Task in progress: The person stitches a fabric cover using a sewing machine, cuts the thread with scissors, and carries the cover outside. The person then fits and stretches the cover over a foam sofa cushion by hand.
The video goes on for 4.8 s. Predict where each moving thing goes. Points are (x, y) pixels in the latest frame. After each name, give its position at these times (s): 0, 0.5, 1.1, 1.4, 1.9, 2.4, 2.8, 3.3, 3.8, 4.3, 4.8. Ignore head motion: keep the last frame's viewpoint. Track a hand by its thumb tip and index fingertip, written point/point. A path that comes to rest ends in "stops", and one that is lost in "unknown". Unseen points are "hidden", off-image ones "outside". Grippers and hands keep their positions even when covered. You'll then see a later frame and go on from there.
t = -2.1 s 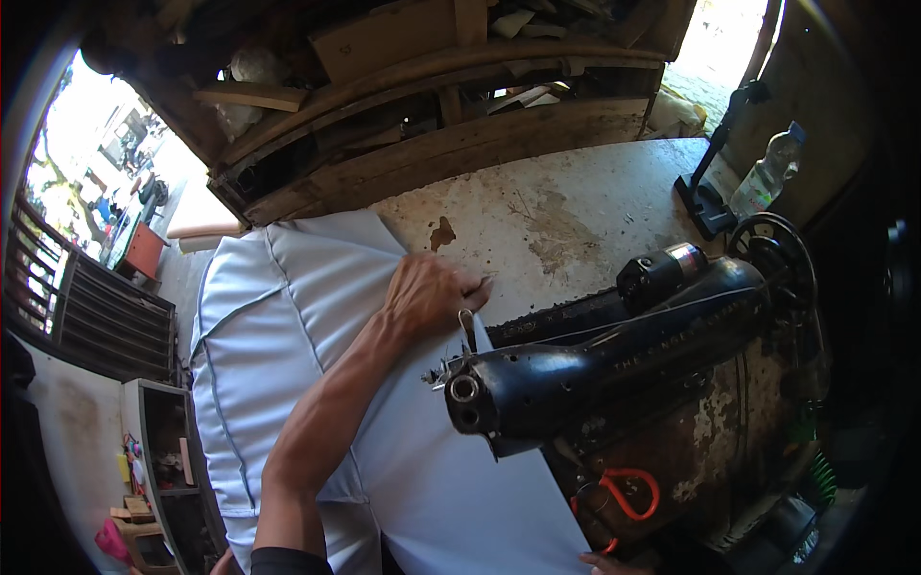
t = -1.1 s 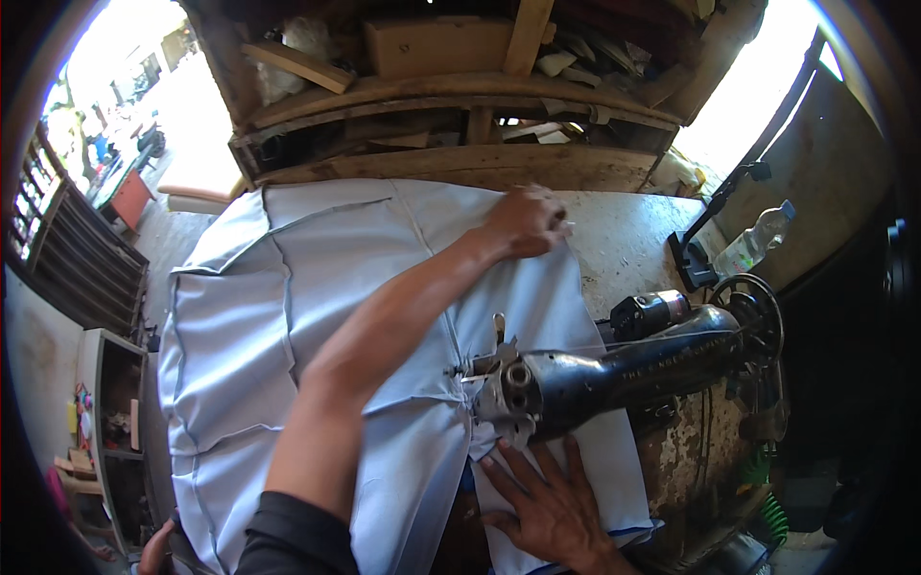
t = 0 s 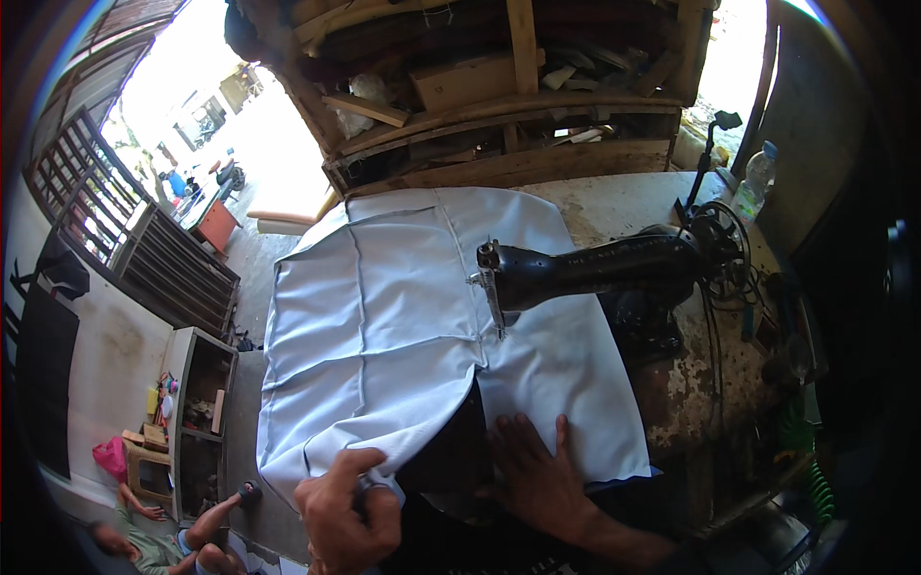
white and blue fabric cover: (432, 338) (438, 345) (448, 336) (450, 330) (441, 322) (441, 327) (439, 320) (442, 324) (447, 327) stops
black sewing machine handwheel: (718, 249) (718, 249) (718, 249) (718, 249) (718, 249) (718, 249) (718, 249) (718, 249) (739, 255) (721, 252) (721, 252)
left hand: (381, 493)/(380, 468) (503, 537)/(517, 525) (492, 355)/(487, 301) (497, 375)/(487, 312) (499, 374)/(496, 307) (505, 384)/(496, 312) (501, 375)/(495, 347) (494, 388)/(509, 356) stops
right hand: (484, 488)/(496, 437) (522, 442)/(498, 428) (520, 423)/(501, 404) (529, 338)/(531, 330) (552, 342)/(560, 317) (545, 348)/(550, 334) (522, 362)/(514, 348) (527, 375)/(520, 367) (713, 197)/(736, 213) (771, 304)/(786, 290) (668, 340)/(652, 325)

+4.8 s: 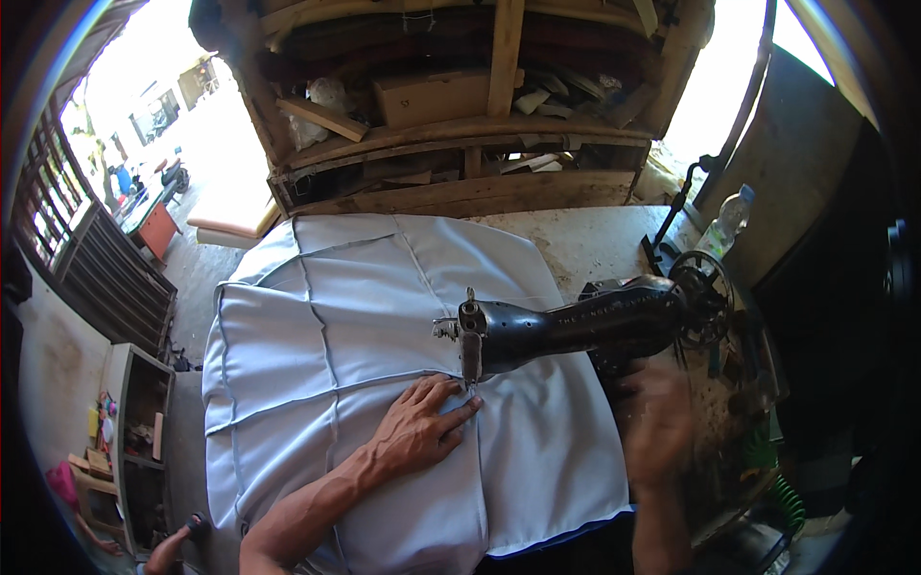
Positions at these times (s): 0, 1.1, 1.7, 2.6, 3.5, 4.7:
white and blue fabric cover: (407, 371) (405, 364) (408, 365) (416, 416) (425, 410) (435, 446)
orange-handled scissors: hidden hidden hidden (586, 476) (677, 429) (677, 429)
left hand: (457, 429)/(478, 400) (452, 432)/(478, 405) (444, 426)/(468, 398) (411, 513)/(395, 479) outside outside/(515, 571)
right hand: (654, 390)/(634, 373) (473, 310)/(462, 318) (595, 488)/(626, 451) (580, 478)/(596, 455) (597, 513)/(628, 494) outside

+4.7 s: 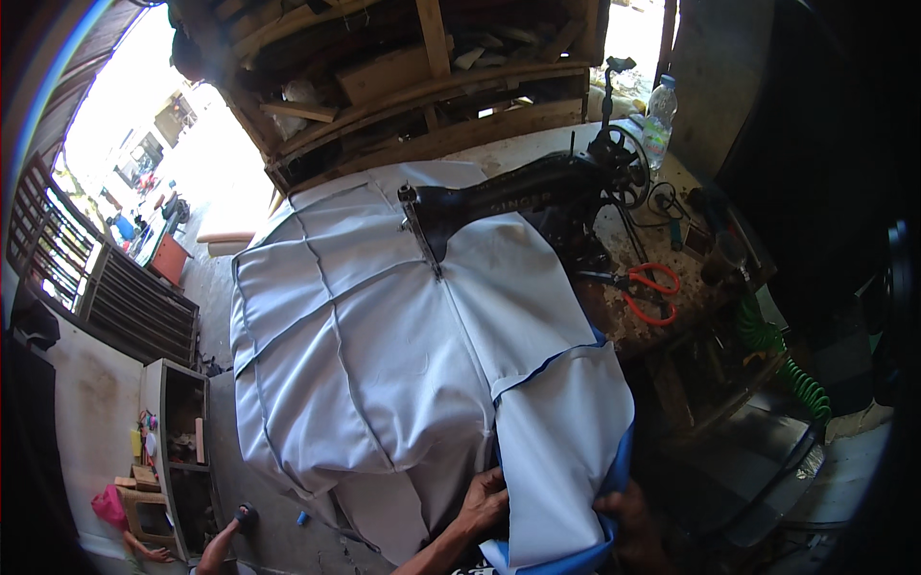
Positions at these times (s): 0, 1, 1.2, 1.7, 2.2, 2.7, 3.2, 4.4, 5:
white and blue fabric cover: (424, 345) (427, 344) (428, 341) (416, 340) (414, 332) (422, 324) (423, 327) (412, 322) (403, 313)
left hand: (520, 487)/(524, 478) (549, 493)/(553, 500) (557, 504)/(559, 515) (554, 487)/(549, 500) (422, 459)/(417, 458) (459, 436)/(447, 434) (506, 455)/(497, 445) (488, 381)/(479, 353) (496, 396)/(480, 351)
right hand: (601, 503)/(589, 472) (603, 465)/(624, 417) (614, 403)/(619, 367) (497, 399)/(479, 371) (504, 426)/(479, 384) (502, 421)/(481, 384) (517, 421)/(501, 404) (526, 430)/(510, 416) (469, 257)/(460, 247)

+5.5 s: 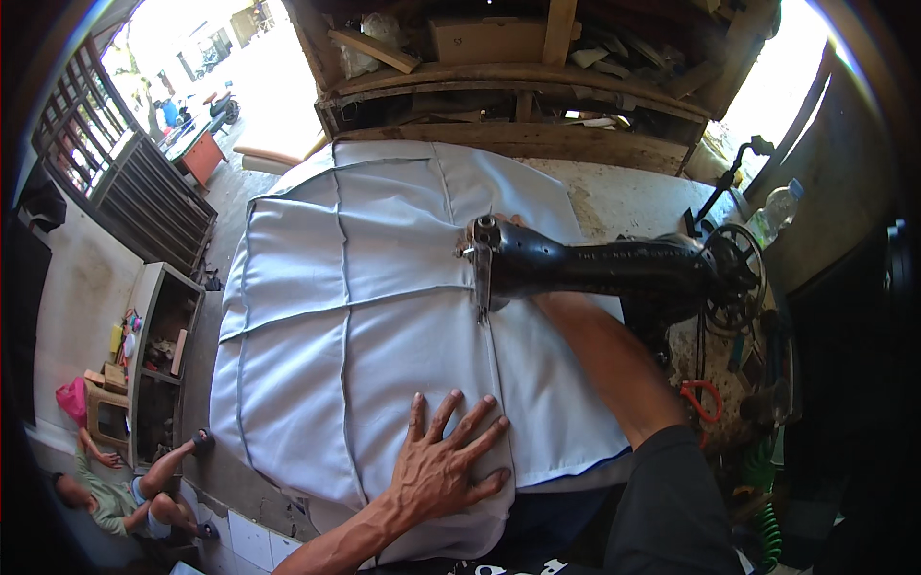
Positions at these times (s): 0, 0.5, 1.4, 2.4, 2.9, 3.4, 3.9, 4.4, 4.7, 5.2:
white and blue fabric cover: (417, 323) (425, 315) (415, 295) (410, 261) (423, 297) (418, 344) (401, 387) (399, 401) (389, 396) (405, 370)
left hand: (505, 477)/(505, 424) (497, 470)/(499, 419) (490, 419)/(495, 367) (480, 378)/(499, 359) (475, 364)/(494, 342) (389, 507)/(378, 493) outside/(438, 561) (411, 563)/(405, 551) (413, 567)/(413, 550) (438, 568)/(437, 541)
right hand: (475, 267)/(469, 251) (475, 239)/(483, 229) (475, 196)/(484, 190) (472, 165)/(483, 165) (497, 207)/(500, 193) (511, 464)/(513, 438) (509, 452)/(514, 423) (482, 494)/(485, 476) (474, 523)/(479, 514) (497, 468)/(492, 450)

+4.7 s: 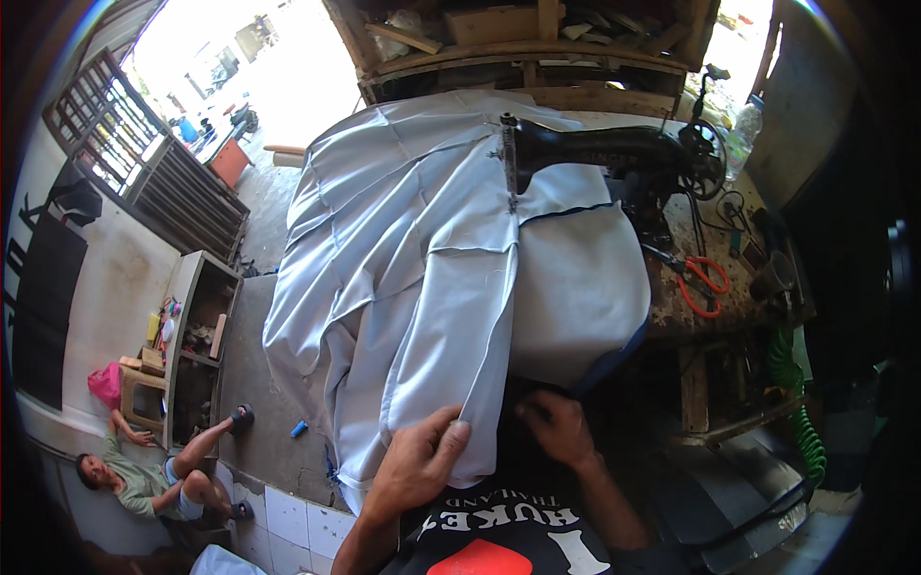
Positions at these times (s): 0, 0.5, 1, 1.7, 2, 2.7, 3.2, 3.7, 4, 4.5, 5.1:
white and blue fabric cover: (439, 273) (448, 269) (456, 277) (453, 286) (446, 289) (442, 283) (445, 270) (462, 260) (468, 253) (459, 246) (452, 234)
left hand: (467, 428)/(465, 423) (491, 435)/(489, 406) (511, 438)/(509, 411) (496, 437)/(502, 409) (505, 438)/(509, 412) (471, 460)/(476, 420) (459, 434)/(453, 418) (513, 438)/(508, 430) (463, 389)/(456, 383) (373, 290)/(367, 289) (487, 267)/(476, 258)
right hand: (520, 412)/(524, 405) (535, 381)/(529, 367) (525, 443)/(540, 417) (524, 463)/(530, 439) (513, 466)/(510, 446) (556, 452)/(547, 443) (559, 437)/(552, 445) (535, 360)/(534, 329) (513, 335)/(496, 311) (514, 354)/(498, 339) (510, 289)/(506, 270)

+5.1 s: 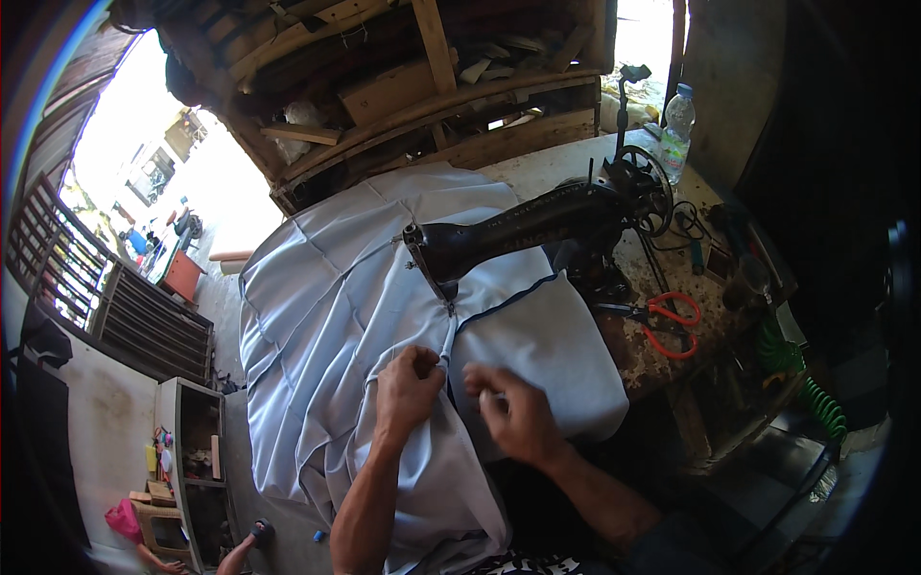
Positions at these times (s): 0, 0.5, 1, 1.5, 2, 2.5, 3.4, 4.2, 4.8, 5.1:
white and blue fabric cover: (403, 345) (402, 347) (401, 345) (405, 341) (404, 341) (409, 325) (408, 312) (404, 328) stops
left hand: (446, 371)/(434, 362) (456, 370)/(448, 359) (462, 376)/(461, 358) (463, 385)/(472, 353) (465, 395)/(472, 362) (462, 390)/(472, 354) (454, 365)/(463, 344) (445, 390)/(438, 387) (435, 383)/(426, 383) (434, 379)/(426, 380)
right hand: (473, 398)/(464, 379) (455, 343)/(460, 351) (473, 351)/(479, 361) (487, 356)/(500, 361) (459, 280)/(454, 265) (457, 295)/(436, 259) (436, 257)/(428, 238) (467, 345)/(469, 328) (466, 333)/(463, 320) (462, 337)/(463, 321)

